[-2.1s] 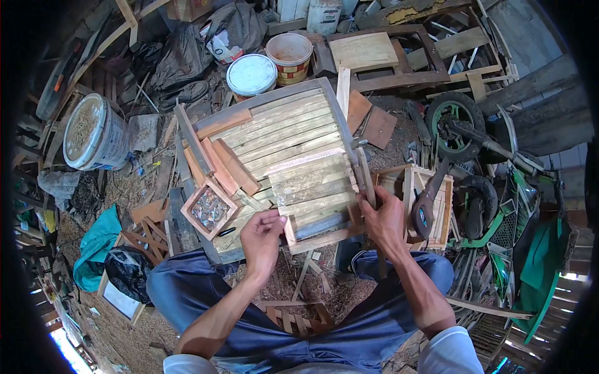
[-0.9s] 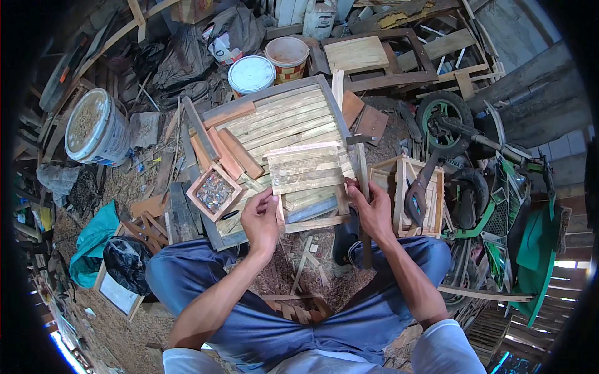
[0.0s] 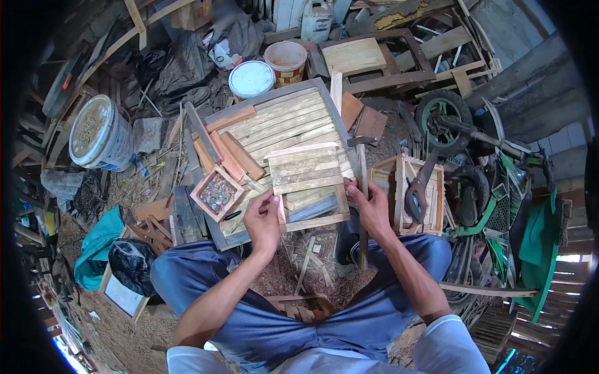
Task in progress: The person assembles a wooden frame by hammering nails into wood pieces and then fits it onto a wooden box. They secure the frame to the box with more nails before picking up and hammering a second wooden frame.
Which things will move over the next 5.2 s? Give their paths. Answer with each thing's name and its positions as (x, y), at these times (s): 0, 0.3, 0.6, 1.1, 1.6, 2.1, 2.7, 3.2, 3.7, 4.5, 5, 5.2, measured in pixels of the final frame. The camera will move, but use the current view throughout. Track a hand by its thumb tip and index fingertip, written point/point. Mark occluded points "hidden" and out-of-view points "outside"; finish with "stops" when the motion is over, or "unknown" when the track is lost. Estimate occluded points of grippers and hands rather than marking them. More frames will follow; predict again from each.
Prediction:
right hand: (351, 188)/(347, 187) (351, 187)/(346, 182) (352, 185)/(348, 181) (352, 186)/(348, 184) (352, 193)/(350, 193) (353, 196)/(352, 196) stops

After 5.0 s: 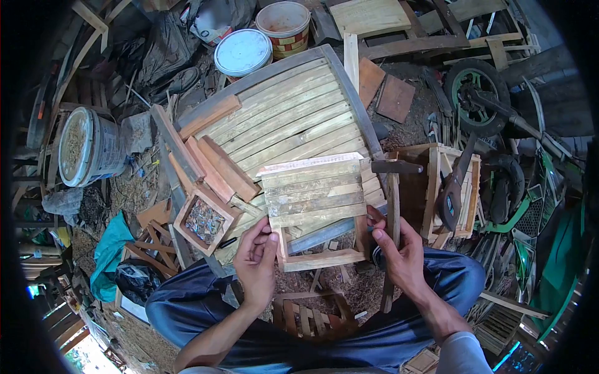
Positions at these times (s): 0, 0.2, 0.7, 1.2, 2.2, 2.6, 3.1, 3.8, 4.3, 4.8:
hammer with wooden handle: (393, 218) (394, 218) (391, 219) (390, 219) (401, 227) (398, 231) (388, 229) (386, 209) (393, 216) (389, 218)
thin pale wooden slat: (317, 215) (318, 215) (317, 216) (318, 215) (314, 219) (330, 223) (345, 239) (328, 208) (320, 213) (318, 212)
left hand: (274, 237)/(267, 220) (274, 237)/(266, 220) (273, 237)/(267, 220) (273, 236)/(267, 220) (263, 234)/(254, 220) (300, 226)/(292, 192) (354, 238)/(342, 220) (294, 226)/(283, 212) (276, 231)/(266, 216) (274, 228)/(269, 218)
right hand: (374, 233)/(374, 229) (375, 232)/(374, 229) (373, 233)/(374, 231) (372, 233)/(375, 233) (379, 237)/(379, 234) (378, 240)/(372, 232) (369, 238)/(369, 233) (374, 213)/(376, 209) (377, 216)/(375, 207) (374, 219)/(371, 209)

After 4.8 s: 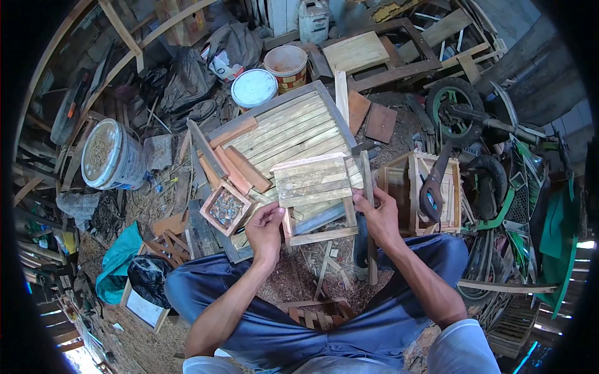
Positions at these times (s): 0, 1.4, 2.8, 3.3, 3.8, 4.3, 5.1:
hammer with wooden handle: (369, 196) (367, 201) (368, 199) (368, 199) (373, 200) (352, 219) (373, 210)
left hand: (282, 211)/(278, 204) (281, 214)/(277, 206) (279, 218)/(276, 208) (280, 218)/(275, 209) (277, 214)/(264, 203) (324, 241)/(336, 230) (320, 162)/(322, 157)
right hand: (356, 197)/(355, 192) (354, 208)/(354, 207) (355, 210)/(356, 210) (355, 210)/(356, 210) (360, 207)/(360, 208) (344, 234)/(342, 235) (369, 222)/(373, 218)

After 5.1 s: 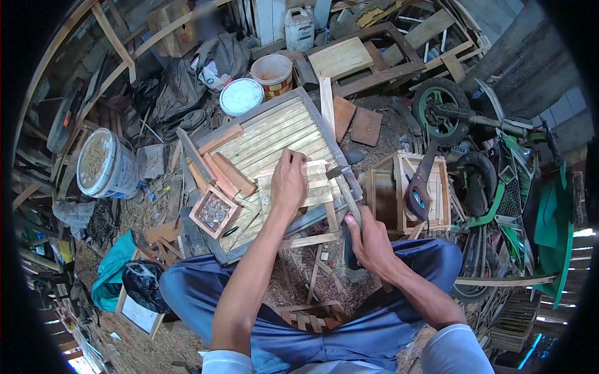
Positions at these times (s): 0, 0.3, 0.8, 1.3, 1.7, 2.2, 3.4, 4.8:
hammer with wooden handle: (353, 208) (349, 205) (347, 209) (349, 203) (348, 210) (351, 186) (336, 203) (264, 267)
left hand: (301, 164)/(303, 159) (301, 166)/(305, 159) (303, 165)/(304, 159) (303, 165)/(303, 159) (301, 167)/(303, 158) (310, 165)/(313, 161) (293, 223)/(293, 217) (243, 252)/(241, 250)
right hand: (350, 219)/(354, 216) (350, 218)/(360, 218) (349, 222)/(360, 222) (351, 223)/(360, 218) (353, 227)/(361, 220) (344, 195)/(349, 192) (322, 213)/(325, 209) (265, 280)/(274, 276)

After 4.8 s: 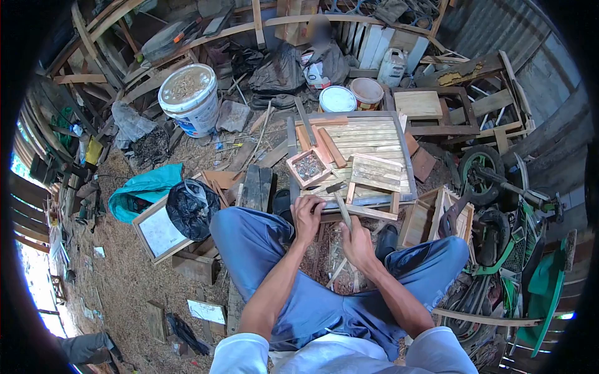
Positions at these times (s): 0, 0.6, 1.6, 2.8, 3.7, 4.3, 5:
hammer with wooden handle: (345, 215) (341, 216) (339, 218) (387, 205) (403, 206) (407, 194) (409, 197)
left hand: (323, 205)/(322, 203) (323, 204)/(321, 203) (323, 204)/(322, 203) (366, 216)/(368, 211) (383, 207)/(385, 204) (349, 184)/(349, 181) (348, 183)/(345, 181)
right hand: (342, 225)/(348, 226) (341, 225)/(347, 227) (342, 227)/(347, 228) (377, 213)/(377, 210) (394, 209)/(388, 212) (398, 195)/(401, 195) (398, 197)/(398, 197)

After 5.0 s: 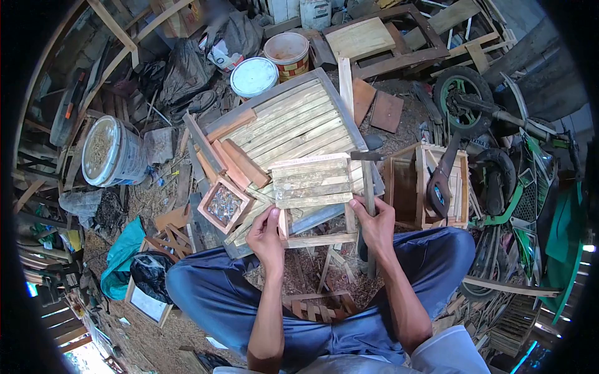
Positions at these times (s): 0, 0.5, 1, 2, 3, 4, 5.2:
hammer with wooden handle: (369, 196) (390, 195) (393, 192) stops
slatted wooden frame: (314, 198) (339, 191) (339, 179) (345, 175) (348, 177) stops
thin pale wooden slat: (314, 200) (338, 195) (339, 185) (345, 180) (347, 178) (347, 178) (355, 179)
left hand: (274, 211)/(272, 206) (298, 202)/(296, 195) (293, 185)/(290, 179) (305, 170)/(304, 171) (309, 175)/(306, 168) (307, 175)/(306, 169) (339, 171)/(337, 159)
right hand: (352, 204)/(354, 200) (376, 202)/(376, 196) (379, 196)/(380, 191) (381, 190)/(380, 191) stops

